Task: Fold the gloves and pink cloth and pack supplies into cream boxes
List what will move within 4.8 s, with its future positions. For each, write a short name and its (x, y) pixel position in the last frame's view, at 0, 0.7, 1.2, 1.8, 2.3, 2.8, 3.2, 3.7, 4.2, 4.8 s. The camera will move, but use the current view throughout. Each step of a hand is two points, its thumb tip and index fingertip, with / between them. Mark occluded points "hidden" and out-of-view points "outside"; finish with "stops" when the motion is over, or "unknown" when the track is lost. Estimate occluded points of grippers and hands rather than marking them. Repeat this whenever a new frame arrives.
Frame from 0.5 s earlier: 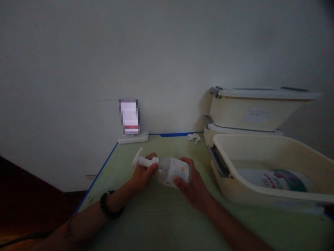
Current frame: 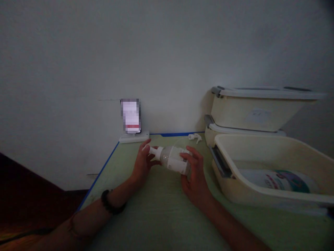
clear pump bottle: (171, 158) (170, 166) (173, 166) (196, 149) (299, 128) (290, 138) (234, 152) (193, 169) (191, 180) (181, 182)
cream box with supplies: (275, 174) (275, 174) (275, 174) (275, 174) (255, 175) (233, 180) (183, 192) hidden hidden (203, 211)
left hand: (149, 145)/(151, 141) (150, 152)/(148, 145) (149, 156)/(154, 159) (136, 138)/(158, 137) (231, 134)/(221, 135) (202, 152)/(201, 143) (146, 165)/(147, 155) unknown
right hand: (186, 173)/(181, 156) (170, 180)/(177, 157) (173, 179)/(179, 156) (207, 173)/(211, 121) (279, 148)/(307, 115) (277, 160)/(286, 129) (227, 169)/(225, 137) (193, 192)/(189, 146) (196, 201)/(183, 170) (195, 192)/(176, 171)

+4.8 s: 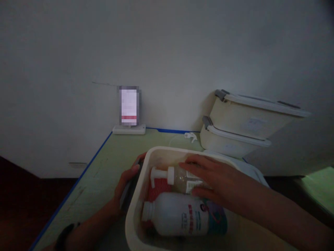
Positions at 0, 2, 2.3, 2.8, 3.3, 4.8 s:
clear pump bottle: (182, 179) (171, 145) stops
cream box with supplies: (196, 206) (167, 179) (168, 178) (177, 157) stops
white spray nozzle with tube: (190, 137) (190, 133) (191, 124) (193, 103) (216, 143) (189, 140)
left hand: (139, 164)/(151, 156) (159, 136)/(156, 140) (147, 146)/(149, 148) (157, 125)/(156, 124) (159, 100)/(166, 101) (153, 146)/(160, 152)
right hand: (193, 189)/(177, 168) (189, 139)/(187, 134) (180, 140)/(179, 137) (191, 102)/(188, 107) (202, 118)/(193, 108) (195, 140)/(178, 138)

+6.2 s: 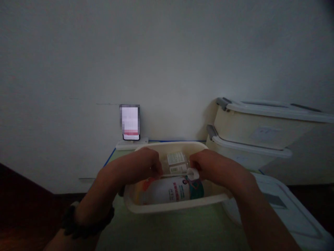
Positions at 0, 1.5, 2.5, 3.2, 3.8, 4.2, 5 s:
white spray nozzle with tube: (194, 173) (193, 169) (193, 172) (195, 172) (196, 169) (192, 170) (201, 171)
left hand: (157, 175)/(159, 182) (160, 167)/(155, 173) (165, 176)/(161, 181) (167, 177)/(164, 181) (162, 174)/(159, 174) (163, 170)/(160, 169) (170, 159)/(165, 160)
right hand: (197, 172)/(196, 177) (198, 171)/(198, 175) (198, 173)/(196, 176) (200, 173)/(195, 175) (202, 176)/(194, 169) (193, 177)/(194, 172) (224, 160)/(216, 147)

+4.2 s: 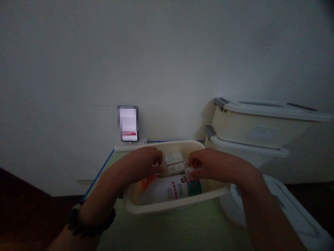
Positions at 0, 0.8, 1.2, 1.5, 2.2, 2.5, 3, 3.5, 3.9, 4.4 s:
white spray nozzle with tube: (190, 171) (199, 172) stops
white lid with grey handle: (277, 208) (277, 208) (268, 207) (270, 210) (278, 189) (201, 181) (173, 119) (173, 125) (173, 126) (179, 146)
left hand: (161, 170)/(158, 170) (168, 159)/(163, 161) (156, 153)/(153, 143) (156, 151)/(156, 142) (160, 153)/(158, 125) (158, 152)/(171, 143) (143, 137)/(148, 133) (147, 135)/(147, 133) (149, 141)/(150, 137) (136, 144)/(147, 141)
right hand: (191, 177)/(191, 172) (221, 160)/(213, 147) (250, 189)/(240, 182) (266, 201)/(250, 192) (275, 182)/(251, 164) (209, 159)/(187, 143) (217, 124)/(208, 116) (196, 131)/(193, 131) (197, 136)/(193, 135) (205, 151)/(196, 143)

